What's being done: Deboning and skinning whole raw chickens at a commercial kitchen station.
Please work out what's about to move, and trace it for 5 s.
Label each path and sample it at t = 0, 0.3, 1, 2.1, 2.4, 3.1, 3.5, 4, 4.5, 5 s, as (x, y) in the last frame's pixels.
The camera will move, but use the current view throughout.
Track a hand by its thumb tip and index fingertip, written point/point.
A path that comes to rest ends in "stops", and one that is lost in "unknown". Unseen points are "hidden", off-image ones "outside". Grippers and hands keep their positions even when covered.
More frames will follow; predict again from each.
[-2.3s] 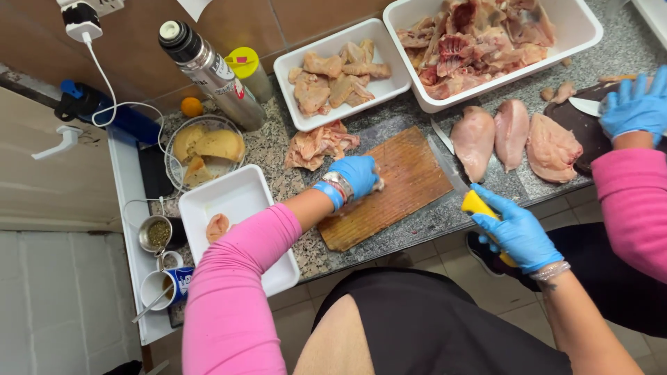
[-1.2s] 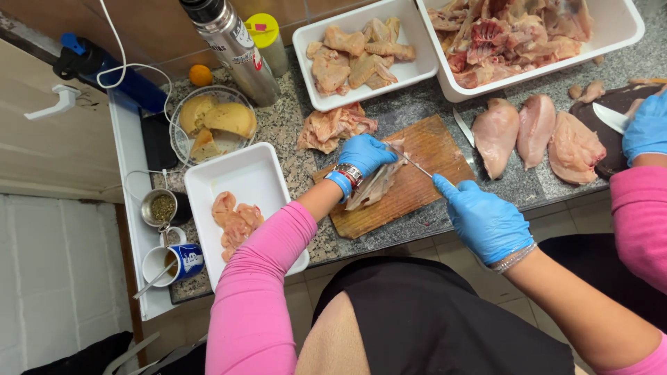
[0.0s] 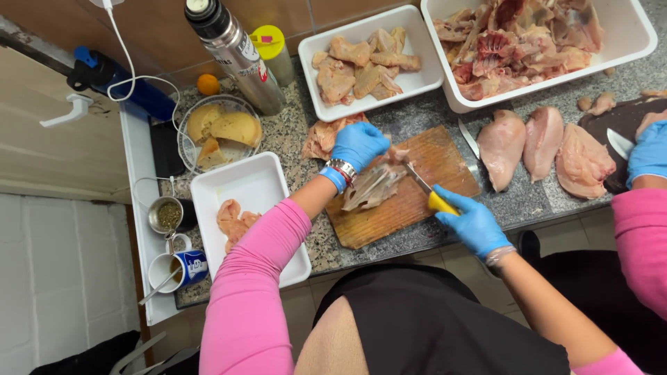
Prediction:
yellow-handled knife: (430, 195) (438, 203) (440, 165) (449, 185) (444, 183) (493, 195) (452, 164) (462, 186) hidden hidden
stripped chicken carcass bone: (375, 182) (375, 182) (375, 182) (375, 182) (375, 182) (539, 20) (545, 15) (545, 15) hidden hidden
small scrap of chicken meat: (392, 149) (397, 129) hidden (264, 202) (253, 220) (253, 220) (253, 220) hidden hidden hidden
left hand: (388, 140)/(381, 144) (397, 132)/(388, 129) (434, 120)/(432, 115) (258, 196)/(252, 194) (334, 179)/(324, 174) (541, 10)/(529, 3) (511, 25)/(512, 18) (646, 203)/outside outside outside
right hand: (437, 212)/(435, 182) (451, 217)/(445, 194) (443, 185)/(440, 160) (463, 211)/(467, 181) (458, 205)/(466, 174) (489, 220)/(507, 195) (455, 187)/(462, 175) (553, 262)/(559, 253) outside outside

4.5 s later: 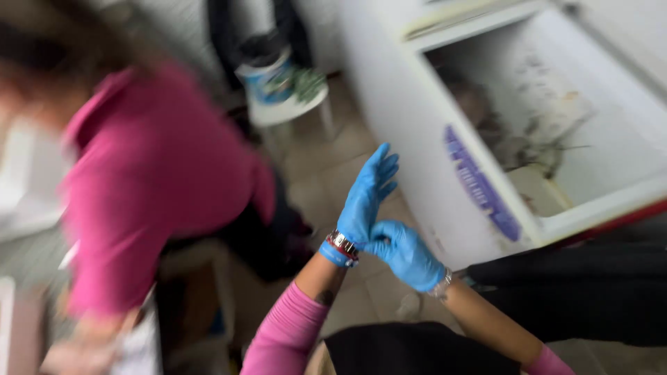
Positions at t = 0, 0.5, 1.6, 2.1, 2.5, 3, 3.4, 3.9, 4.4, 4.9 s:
whole raw chicken: hidden hidden (469, 157) (472, 158) (478, 153) (470, 157) (468, 132) (503, 128) (549, 79) (406, 165)
left hand: (374, 173)/(390, 150) (512, 112)/(514, 107) (473, 148)/(474, 142) (476, 159)/(474, 154) (480, 157)/(474, 151) (474, 147)/(467, 153) (469, 117)/(470, 121) (518, 101)/(523, 100) (494, 89)/(504, 97) (340, 175)/(359, 164)
right hand: (368, 245)/(371, 240) (524, 163)/(520, 165) (450, 262)/(442, 263) unknown

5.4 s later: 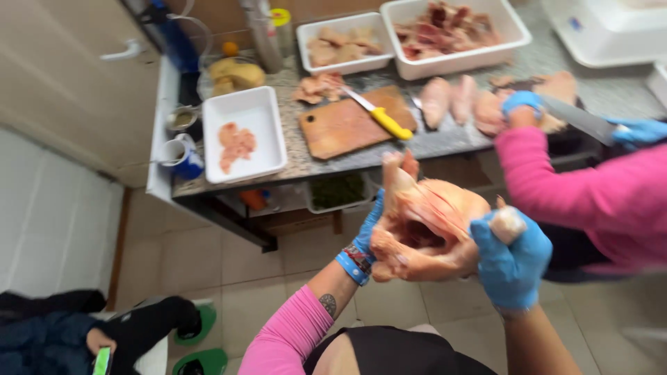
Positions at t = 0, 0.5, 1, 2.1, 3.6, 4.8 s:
yellow-handled knife: (376, 112) (376, 112) (384, 115) (324, 87) (369, 128) (338, 132)
whole raw chicken: (429, 227) (342, 116) (348, 89) (358, 84) (368, 101) (357, 96)
raw chicken wing: hidden hidden hidden (324, 113) (350, 149) (326, 150)
left hand: (396, 159)/(414, 159) (322, 71)/(338, 78) (348, 115)/(323, 80) (338, 118)/(327, 118) (343, 137)/(346, 147) (322, 129)/(315, 131)
right hand: (485, 219)/(491, 228) (381, 96)/(375, 106) (378, 120)/(389, 113) (338, 100)/(339, 79) (371, 127)/(381, 122) (344, 128)/(347, 147)

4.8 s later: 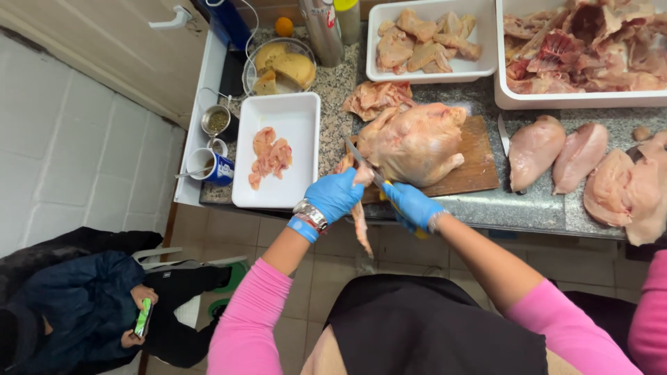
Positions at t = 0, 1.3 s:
yellow-handled knife: (378, 179) (468, 136)
raw chicken wing: (357, 203) (414, 77)
left hand: (357, 178)/(350, 174) (401, 81)/(405, 71)
right hand: (384, 185)/(384, 203) (466, 150)/(483, 145)

